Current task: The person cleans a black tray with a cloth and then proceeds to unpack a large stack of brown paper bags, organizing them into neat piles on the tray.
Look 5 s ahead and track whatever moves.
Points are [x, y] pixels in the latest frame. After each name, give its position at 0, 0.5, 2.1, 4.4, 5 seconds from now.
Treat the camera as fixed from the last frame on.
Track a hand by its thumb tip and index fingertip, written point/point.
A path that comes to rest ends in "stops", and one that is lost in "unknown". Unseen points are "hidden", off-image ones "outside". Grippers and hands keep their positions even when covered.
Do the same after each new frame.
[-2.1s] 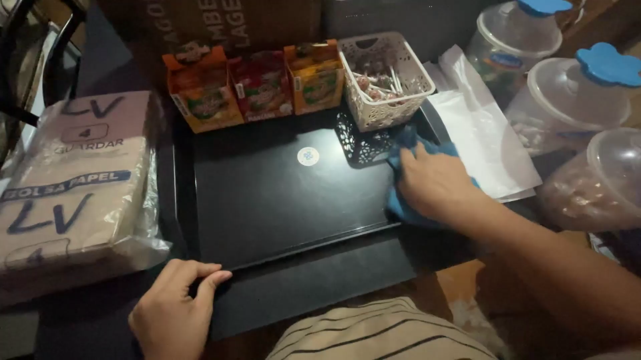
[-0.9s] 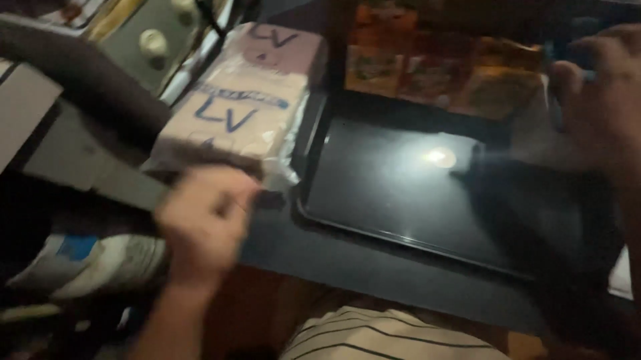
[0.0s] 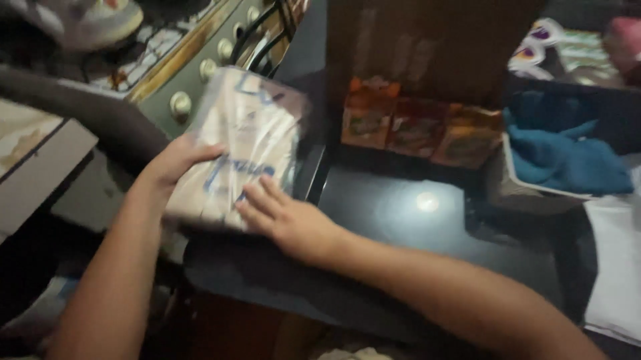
clear printed plastic wrapper: [240, 155] [419, 151] [439, 185] [266, 150] [245, 176]
stack of brown paper bags: [240, 155] [416, 151] [452, 172] [533, 174] [524, 202]
left hand: [225, 150]/[233, 133] [397, 176]/[374, 116] [456, 201]/[420, 121] [167, 250]/[162, 225] [314, 166]/[312, 133]
right hand: [260, 226]/[240, 206] [516, 202]/[483, 138] [547, 184]/[560, 151] outside/[611, 42] [612, 114]/[571, 102]

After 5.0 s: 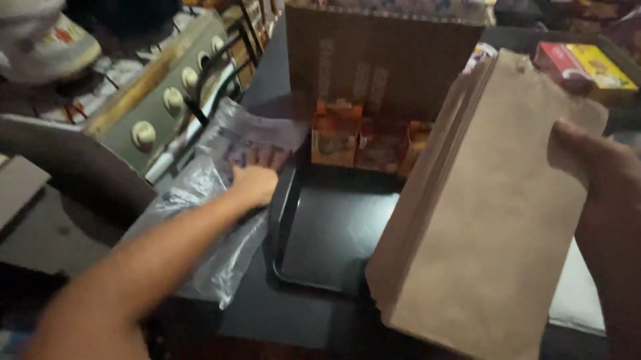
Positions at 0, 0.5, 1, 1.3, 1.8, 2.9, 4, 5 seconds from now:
clear printed plastic wrapper: [220, 195] [220, 194] [238, 195] [220, 201] stops
stack of brown paper bags: [491, 210] [472, 215] [468, 205] [469, 224] [299, 233] [303, 240] [310, 242] [318, 236]
left hand: [292, 182]/[289, 150] [291, 143]/[291, 139] [269, 226]/[273, 192] [278, 159]/[284, 123] [268, 269]/[265, 216] [301, 349]/[276, 304] [333, 344]/[302, 309] [336, 347]/[306, 321]
right hand: [556, 128]/[522, 117] [543, 136]/[513, 117] [537, 139]/[513, 118] [523, 105]/[493, 86] [311, 134]/[314, 126] [324, 339]/[310, 316] [337, 333]/[332, 329] [343, 327]/[342, 324]

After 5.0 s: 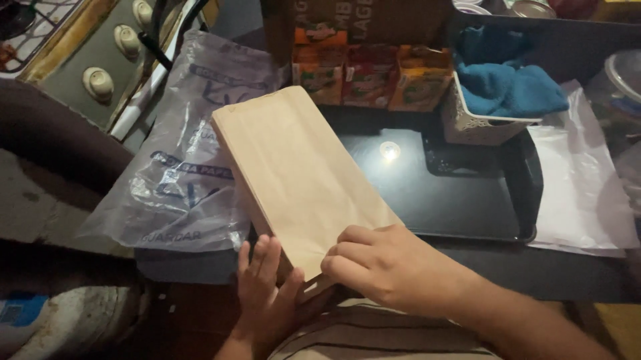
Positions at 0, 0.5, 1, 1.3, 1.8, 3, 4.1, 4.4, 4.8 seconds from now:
stack of brown paper bags: [302, 182] [302, 181] [299, 196] [305, 192] [311, 191] [318, 193] [312, 190] [315, 187] [320, 191]
brown paper bag: [306, 180] [308, 178] [374, 145] [408, 192] [407, 190] hidden hidden hidden hidden
brown paper bag: hidden hidden hidden [304, 190] [308, 190] [409, 192] hidden hidden hidden
brown paper bag: hidden hidden hidden hidden hidden [314, 190] [427, 198] [429, 192] [429, 192]
left hand: [330, 291]/[297, 270] [328, 288]/[301, 275] [325, 305]/[299, 280] [310, 308]/[310, 271] [315, 292]/[317, 295] [320, 298]/[321, 273] [320, 300]/[314, 256] [320, 280]/[319, 260] [328, 288]/[323, 286]
right hand: [336, 272]/[334, 269] [322, 279]/[315, 268] [469, 214]/[486, 181] [486, 237]/[473, 225] [428, 251]/[442, 240] [467, 251]/[454, 233] [483, 258]/[467, 242] [476, 250]/[478, 228] [445, 270]/[459, 241]

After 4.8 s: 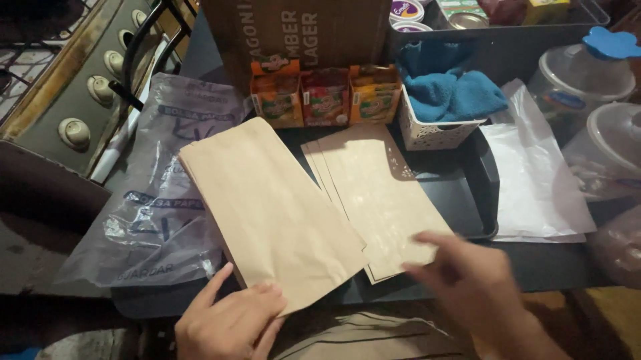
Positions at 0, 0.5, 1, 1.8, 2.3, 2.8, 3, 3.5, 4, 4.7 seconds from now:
stack of brown paper bags: [268, 212] [263, 215] [272, 209] [266, 214] [264, 216] [255, 218] [263, 211] [264, 214] [256, 219] [267, 210]
brown paper bag: [274, 210] [293, 223] [396, 194] [380, 199] [380, 199] [380, 199] hidden hidden hidden hidden
brown paper bag: hidden hidden [273, 207] [270, 208] [271, 216] [279, 222] [376, 185] [374, 202] [380, 200] hidden
brown paper bag: hidden hidden hidden hidden hidden hidden [263, 209] [264, 205] [284, 215] [376, 215]
left hand: [287, 303]/[283, 301] [305, 318]/[318, 320] [291, 303]/[283, 256] [269, 299]/[272, 302] [268, 308]/[274, 315] [306, 333]/[288, 329] [299, 305]/[281, 264] [268, 300]/[276, 283] [332, 306]/[340, 298] [288, 305]/[287, 274]
right hand: [406, 272]/[415, 243] [354, 324]/[340, 292] [457, 252]/[484, 205] [438, 275]/[440, 225] [335, 275]/[342, 272] [350, 308]/[328, 286] [437, 267]/[474, 219] [419, 266]/[416, 240] [357, 307]/[351, 283] [431, 277]/[437, 240]

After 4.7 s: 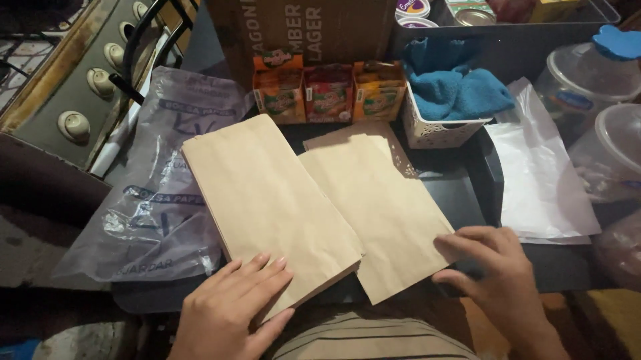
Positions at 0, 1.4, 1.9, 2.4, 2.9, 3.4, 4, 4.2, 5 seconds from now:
stack of brown paper bags: [271, 208] [271, 213] [261, 217] [270, 209] [269, 217] stops
brown paper bag: [273, 206] [385, 197] [395, 199] hidden hidden hidden hidden hidden hidden
brown paper bag: hidden [276, 203] [287, 205] [401, 207] [394, 195] [394, 195] hidden hidden hidden
brown paper bag: hidden hidden hidden [272, 207] [271, 199] [377, 217] [387, 208] stops
left hand: [290, 304]/[290, 274] [247, 291]/[277, 275] [305, 285]/[308, 270] [284, 315]/[281, 271] [261, 286]/[276, 270] [303, 299]/[291, 260] [289, 316]/[279, 272] [270, 308]/[278, 275] [281, 277]/[294, 268]
right hand: [435, 278]/[441, 242] [413, 264]/[420, 258] [365, 290]/[349, 280] [444, 273]/[437, 252] [417, 274]/[414, 256] [419, 270]/[441, 242] [438, 274]/[448, 240] [450, 272]/[461, 237] [390, 289]/[404, 263]

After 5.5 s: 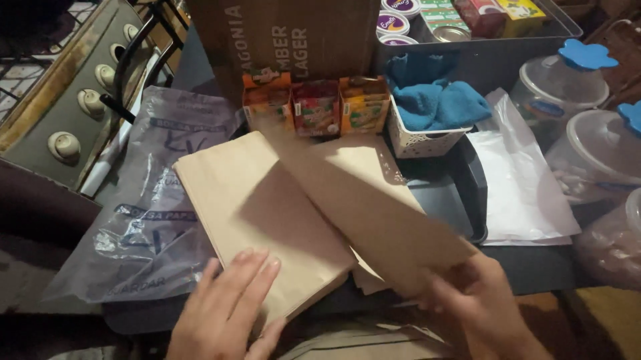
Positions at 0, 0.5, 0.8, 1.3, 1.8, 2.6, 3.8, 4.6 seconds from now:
brown paper bag: hidden [262, 219] [264, 220] [264, 222] [263, 223] [354, 215] [375, 212] [375, 212]
brown paper bag: hidden hidden hidden hidden hidden [262, 225] [262, 223] [258, 212]
left hand: [282, 314]/[274, 268] [276, 327]/[279, 275] [274, 326]/[280, 282] [279, 321]/[288, 296] [281, 320]/[283, 282] [306, 312]/[279, 243] [270, 308]/[265, 315] [253, 318]/[258, 315]
right hand: [422, 276]/[421, 267] [426, 272]/[416, 298] [430, 275]/[422, 295] [339, 295]/[338, 272] [334, 275]/[327, 267] [400, 283]/[391, 264] [315, 320]/[313, 282] [305, 271]/[290, 251]

